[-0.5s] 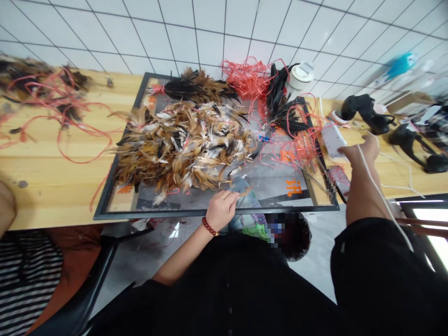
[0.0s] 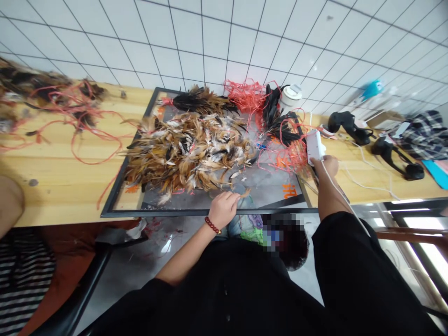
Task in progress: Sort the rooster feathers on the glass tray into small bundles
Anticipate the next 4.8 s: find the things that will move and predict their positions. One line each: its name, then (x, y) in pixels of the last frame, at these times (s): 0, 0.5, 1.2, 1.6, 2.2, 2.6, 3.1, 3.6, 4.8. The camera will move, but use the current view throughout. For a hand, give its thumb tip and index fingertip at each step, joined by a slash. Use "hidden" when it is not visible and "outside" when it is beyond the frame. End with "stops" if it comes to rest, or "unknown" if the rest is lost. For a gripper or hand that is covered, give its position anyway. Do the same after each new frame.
small bunch of brown feathers: (244, 195) (244, 193) (247, 156) (244, 156) (253, 161) (231, 153) (236, 149) stops
white charging cable: (344, 199) (336, 210) (322, 229) stops
left hand: (238, 198)/(240, 198) (238, 198)/(240, 197) (242, 157)/(241, 163) (241, 152)/(235, 154) (252, 172)/(249, 174) (233, 149)/(230, 152) (237, 154)/(235, 156) (243, 159)/(240, 158) (238, 155)/(234, 157)

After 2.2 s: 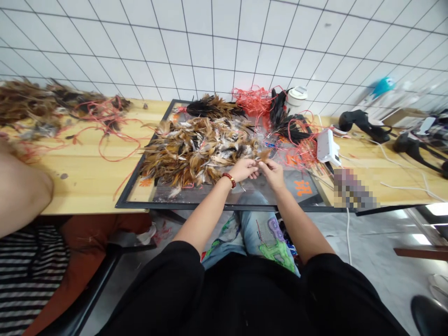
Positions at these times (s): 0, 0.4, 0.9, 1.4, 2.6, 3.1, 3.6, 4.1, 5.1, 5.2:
small bunch of brown feathers: (262, 157) (240, 148) (244, 144) (245, 147) (246, 147) (244, 145) (242, 148) (248, 150) stops
left hand: (261, 168)/(258, 170) (241, 143)/(238, 148) (245, 149)/(243, 152) (251, 155)/(248, 154) (246, 151)/(243, 153) (242, 148)/(238, 151) (242, 148)/(238, 151) (253, 160)/(246, 160) stops
right hand: (259, 162)/(257, 162) (243, 186)/(246, 183) (258, 152)/(261, 150) (248, 156)/(251, 157) (258, 156)/(258, 152) (263, 155)/(260, 153) (261, 156)/(256, 154) (257, 158)/(252, 156) (260, 157)/(256, 156) (260, 157)/(256, 156)

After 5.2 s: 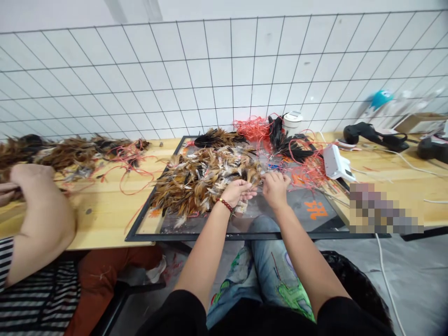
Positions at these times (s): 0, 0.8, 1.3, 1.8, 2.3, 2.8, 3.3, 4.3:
small bunch of brown feathers: (252, 175) (227, 166) (226, 166) (231, 168) (228, 166) (233, 169) (252, 177) (254, 177)
left hand: (255, 184)/(249, 187) (225, 166)/(226, 169) (224, 165)/(225, 168) (232, 167)/(231, 169) (228, 166)/(228, 169) (236, 168)/(234, 171) (256, 186)/(251, 187) (255, 180)/(253, 183)
right hand: (264, 180)/(260, 180) (236, 200)/(238, 194) (269, 183)/(266, 182) (249, 190)/(249, 187) (256, 178)/(257, 172) (255, 190)/(253, 191) (258, 186)/(260, 190) (256, 179)/(261, 184)

